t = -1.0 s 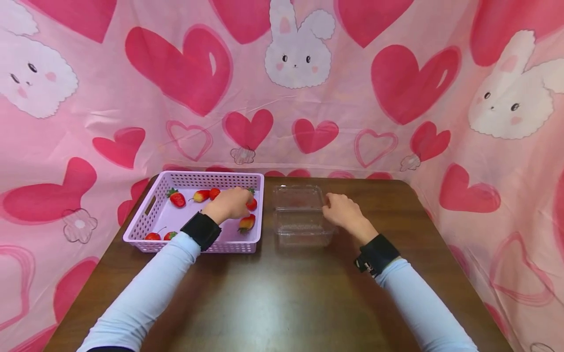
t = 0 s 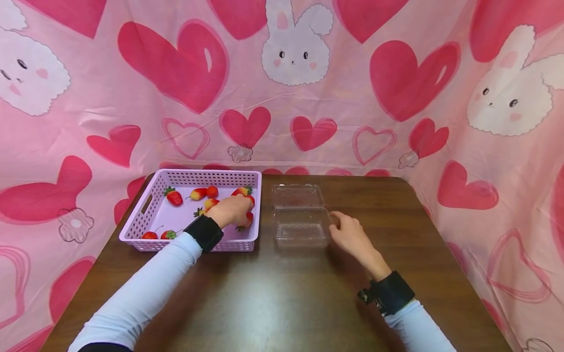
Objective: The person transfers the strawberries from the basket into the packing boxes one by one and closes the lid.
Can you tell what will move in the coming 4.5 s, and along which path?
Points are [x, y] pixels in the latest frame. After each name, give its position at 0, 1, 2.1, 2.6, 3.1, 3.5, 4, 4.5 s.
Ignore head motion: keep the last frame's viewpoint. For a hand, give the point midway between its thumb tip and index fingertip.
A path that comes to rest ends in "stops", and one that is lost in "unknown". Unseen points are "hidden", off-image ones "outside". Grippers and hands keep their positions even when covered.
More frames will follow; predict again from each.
red and yellow strawberry: [248, 219] [250, 219] [251, 218] [249, 219] [248, 217] [249, 212] [252, 208] [258, 205]
left hand: [248, 222] [247, 221] [248, 221] [248, 222] [246, 220] [245, 218] [249, 212] [256, 208]
right hand: [332, 220] [332, 231] stops

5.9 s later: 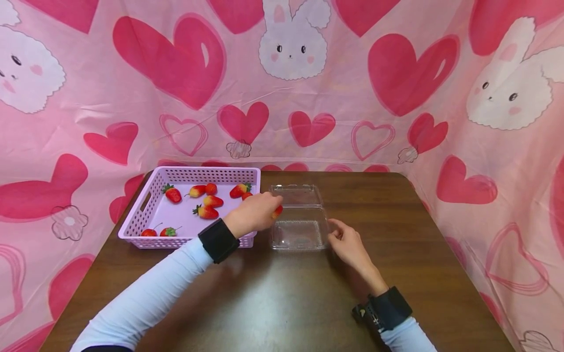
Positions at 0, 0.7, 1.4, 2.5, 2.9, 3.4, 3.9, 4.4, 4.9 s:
red and yellow strawberry: [278, 211] [286, 215] [290, 217] [290, 222] [291, 224] [291, 224] [292, 224] [285, 224] [285, 224]
left hand: [279, 216] [286, 221] [290, 224] [290, 226] [289, 227] [289, 227] [291, 225] [292, 212] [271, 201]

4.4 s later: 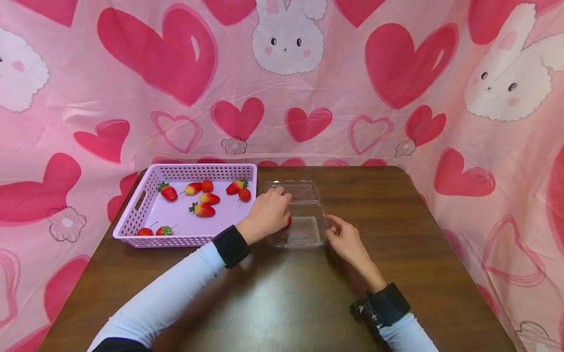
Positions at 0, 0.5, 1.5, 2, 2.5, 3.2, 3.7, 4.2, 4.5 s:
left hand: [289, 208] [268, 198] [245, 191] [244, 192] [246, 192] [246, 194] [246, 195] stops

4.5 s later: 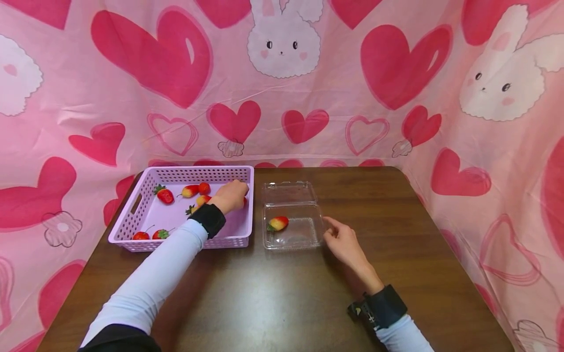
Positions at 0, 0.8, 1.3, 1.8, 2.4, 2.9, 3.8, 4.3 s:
small red cherry: [245, 200] [245, 201] [245, 201] [244, 202] [244, 201] [243, 191] [263, 188] [272, 195]
left hand: [241, 200] [243, 201] [243, 201] [243, 204] [241, 201] [239, 190] [262, 189] [273, 197]

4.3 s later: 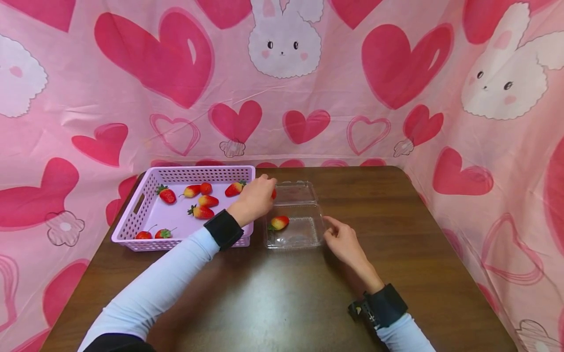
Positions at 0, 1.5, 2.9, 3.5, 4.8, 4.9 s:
small red cherry: [273, 195] [294, 214] [298, 225] [299, 226] [295, 223] [295, 223]
left hand: [274, 196] [296, 218] [298, 225] [301, 225] [297, 206] [295, 202]

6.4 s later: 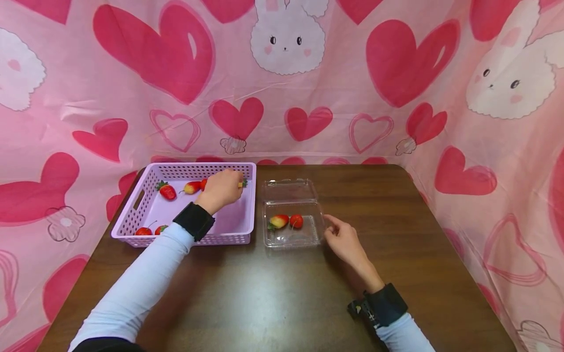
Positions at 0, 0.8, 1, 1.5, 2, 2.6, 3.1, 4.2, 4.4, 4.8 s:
red and yellow strawberry: [205, 209] [205, 209] [205, 209] [205, 209] [205, 209] [207, 209] [208, 210] [214, 204] [218, 201] [227, 196]
left hand: [236, 188] [211, 197] [210, 198] [210, 199] [210, 202] [208, 205] [209, 209] [216, 202] [219, 199] [229, 193]

